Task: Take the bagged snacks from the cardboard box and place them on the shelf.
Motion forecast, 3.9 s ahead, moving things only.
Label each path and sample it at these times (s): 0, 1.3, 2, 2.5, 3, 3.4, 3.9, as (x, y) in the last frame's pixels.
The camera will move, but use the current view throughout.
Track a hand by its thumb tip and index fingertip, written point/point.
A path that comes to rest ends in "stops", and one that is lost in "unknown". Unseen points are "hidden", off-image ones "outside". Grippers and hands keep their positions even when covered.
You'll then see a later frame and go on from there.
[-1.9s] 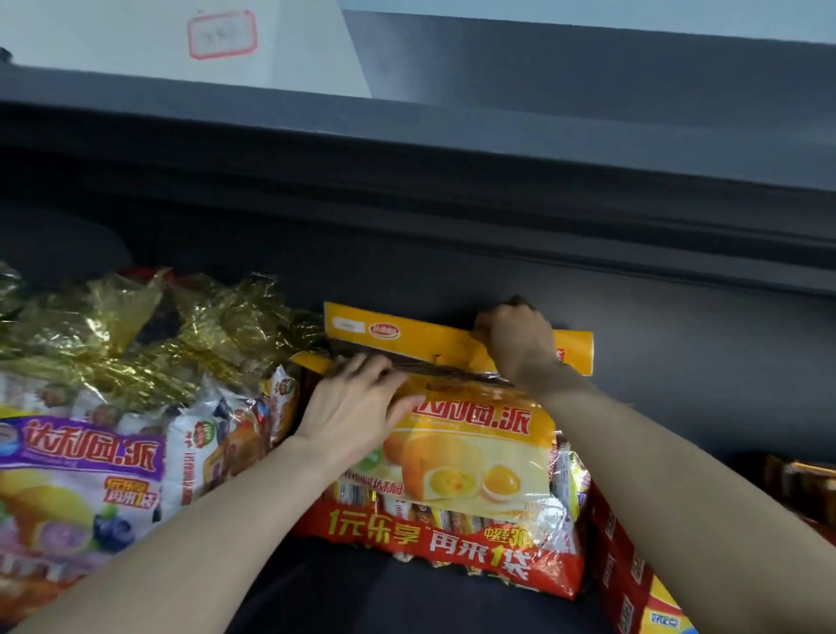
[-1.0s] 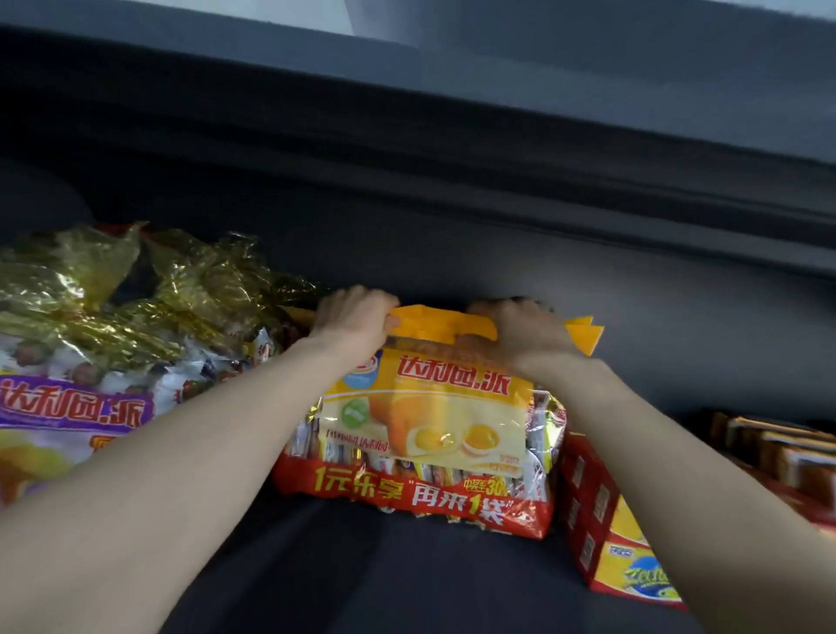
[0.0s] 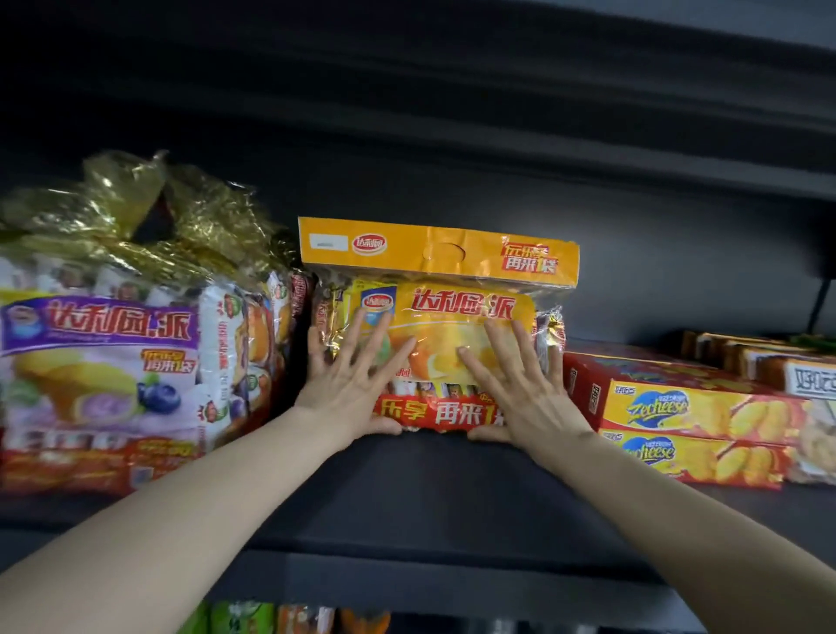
yellow egg pie bag: (438, 333) (414, 335) stops
purple blueberry pie bag: (111, 366) (135, 361) (171, 356) (198, 357) stops
left hand: (405, 422)/(408, 328) (70, 465)/(12, 308) (90, 438)/(71, 312) outside outside outside outside
right hand: (466, 433)/(469, 344) (102, 440)/(127, 311) (128, 413)/(162, 310) outside outside outside outside

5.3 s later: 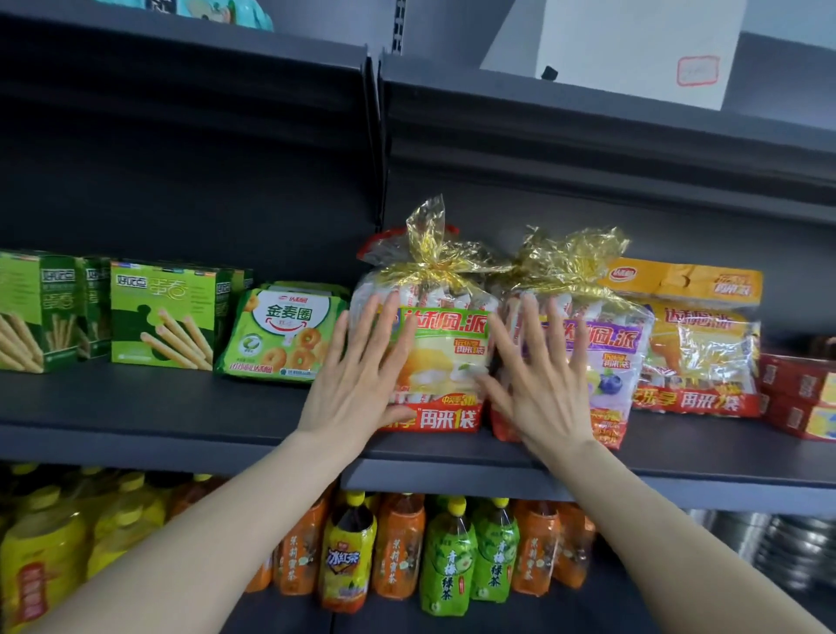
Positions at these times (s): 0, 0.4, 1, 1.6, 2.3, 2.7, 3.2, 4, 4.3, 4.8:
green-label pie bag: (428, 353) (430, 351) (445, 342) stops
green ring biscuit pack: (282, 335) (282, 335) (295, 336) (293, 335) (311, 339) (312, 340) (310, 339) (303, 332) (293, 330) (291, 331)
left hand: (409, 415)/(404, 313) (431, 409)/(444, 316) (283, 382)/(270, 307) (262, 360)/(259, 295) (281, 368)/(269, 275) (285, 360)/(267, 270) (287, 360)/(269, 268) (283, 356)/(263, 266) (238, 341)/(215, 242) (205, 349)/(203, 254)
right hand: (480, 369)/(500, 310) (540, 365)/(572, 313) (337, 354)/(318, 305) (300, 366)/(296, 290) (317, 289)/(325, 268) (297, 275)/(310, 291) (301, 284)/(303, 288) (318, 270)/(312, 264) (262, 304)/(299, 286) (248, 353)/(287, 285)

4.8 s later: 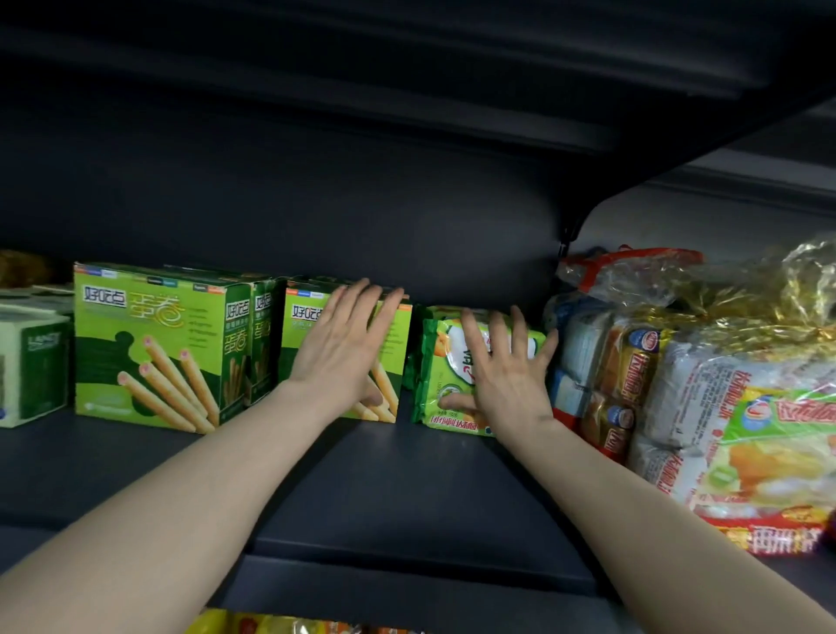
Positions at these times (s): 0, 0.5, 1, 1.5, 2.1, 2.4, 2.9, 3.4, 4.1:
green ring biscuit pack: (473, 375) (494, 380) stops
green egg roll box: (346, 353) (349, 363) (318, 357) (319, 349) (325, 354) (327, 351) (324, 355) (306, 353) (288, 341)
green egg roll box: (148, 349) (148, 349) (145, 353) (168, 343) (161, 345) stops
left hand: (387, 401)/(395, 283) (320, 380)/(320, 267) (161, 422)/(136, 271) (188, 406)/(169, 267) (311, 325)/(275, 299) (306, 322)/(281, 268) (305, 307)/(300, 229) (205, 336)/(202, 223) (127, 322)/(151, 245)
right hand: (434, 407)/(474, 319) (392, 347)/(414, 280) (284, 401)/(278, 303) (308, 375)/(289, 287) (328, 329)/(380, 283) (335, 327)/(381, 288) (326, 341)/(360, 281) (276, 297)/(333, 279) (153, 282)/(234, 268)

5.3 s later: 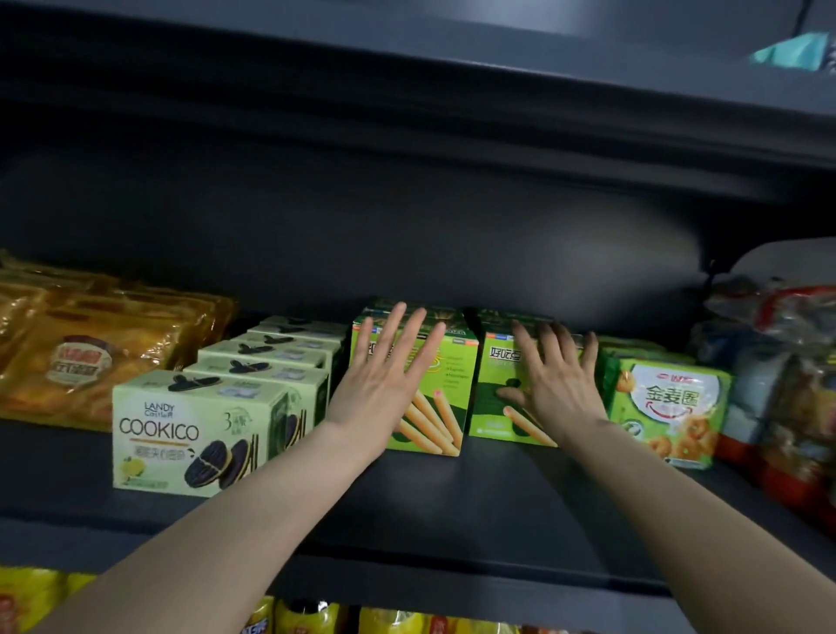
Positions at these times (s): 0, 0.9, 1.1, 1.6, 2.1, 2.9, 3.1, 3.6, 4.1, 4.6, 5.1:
green egg roll box: (522, 388) (543, 394) stops
pale green Cookico box pair: (193, 438) (193, 438) (193, 438) (199, 443) (211, 434) (223, 439) (218, 437) (252, 296) (275, 313) stops
pale green Cookico box: (272, 350) (272, 350) (272, 350) (272, 350) (272, 350) (272, 350) (272, 350) (272, 350) (272, 350) (270, 394) (262, 393)
left hand: (380, 409)/(432, 318) (338, 444)/(341, 348) (246, 472)/(209, 362) (214, 481)/(166, 357) (196, 486)/(179, 364) (190, 466)/(168, 371) (182, 464)/(162, 362) (205, 299)/(201, 247) (225, 313)/(223, 278) (197, 419)/(215, 339) (232, 393)/(193, 324)
right hand: (502, 397)/(523, 329) (436, 393)/(450, 328) (359, 412)/(374, 341) (227, 486)/(232, 397) (237, 488)/(213, 397) (229, 451)/(293, 370) (223, 441)/(288, 367) (257, 277)/(306, 248) (286, 311)/(321, 269) (309, 428)/(271, 373) (276, 421)/(290, 328)

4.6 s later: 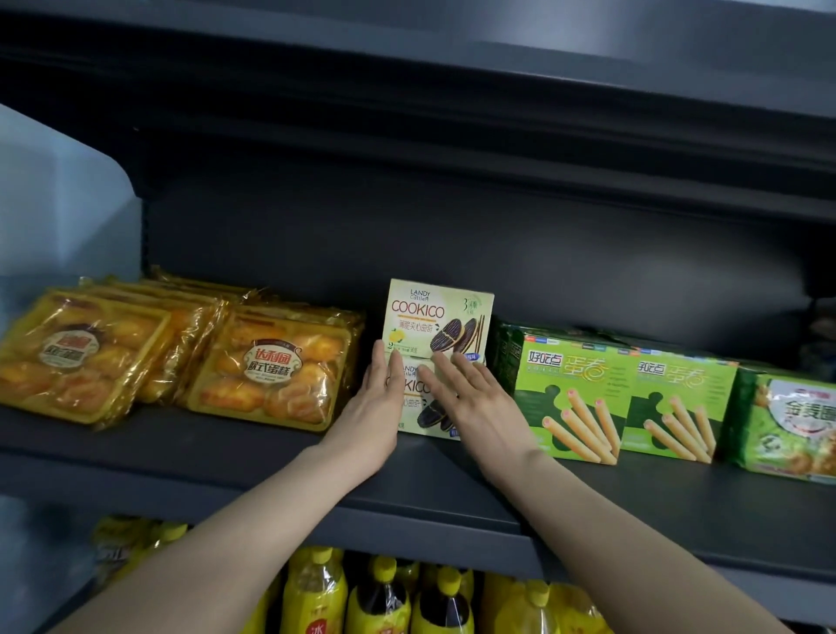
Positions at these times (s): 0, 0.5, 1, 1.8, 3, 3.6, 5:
pale green Cookico box pair: (438, 322) (437, 320) (439, 321) (444, 319) (471, 331) stops
pale green Cookico box: (425, 399) (423, 397) (427, 396) (428, 398) (450, 401) stops
golden cake tray pack: (272, 365) (272, 365) (272, 365) (272, 365) (281, 354) (286, 358) (279, 347)
left hand: (378, 418)/(395, 344) (410, 394)/(374, 329) (420, 393)/(382, 326) (389, 390)/(401, 328) (269, 384)/(269, 306) (288, 391)/(267, 303) (275, 371)/(275, 302)
right hand: (469, 431)/(434, 377) (444, 422)/(462, 335) (441, 388)/(471, 325) (435, 415)/(459, 344) (302, 394)/(282, 335) (299, 286)/(311, 299) (298, 377)/(308, 319)

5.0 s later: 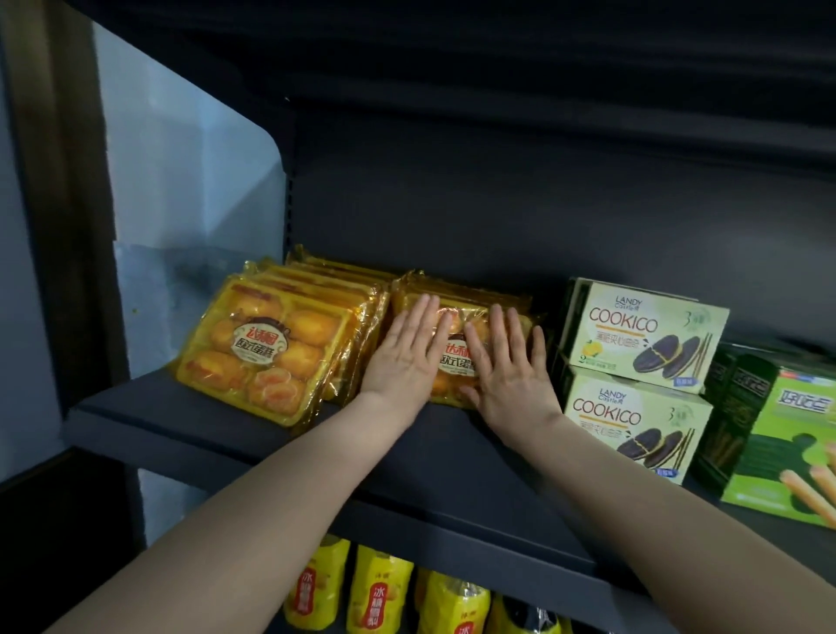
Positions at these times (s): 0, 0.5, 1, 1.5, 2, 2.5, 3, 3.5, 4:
golden cake tray pack: (457, 356) (425, 355) (425, 355) (425, 355) (425, 355) (425, 355) (425, 355) (425, 355) (445, 350)
golden cake tray pack: (261, 346) (265, 350) (271, 340) (270, 335) (282, 345) (288, 337) (271, 335) stops
left hand: (436, 373)/(446, 301) (328, 378)/(261, 265) (277, 394)/(249, 291) (280, 384)/(243, 283) (318, 380)/(249, 278) (323, 376)/(258, 271) (294, 385)/(236, 284) (299, 384)/(252, 285) (333, 390)/(280, 290)
right hand: (460, 381)/(474, 319) (337, 286)/(343, 249) (261, 371)/(265, 307) (267, 368)/(266, 311) (338, 259)/(355, 268) (318, 244)/(341, 257) (271, 352)/(268, 294) (281, 365)/(276, 304) (413, 376)/(430, 310)

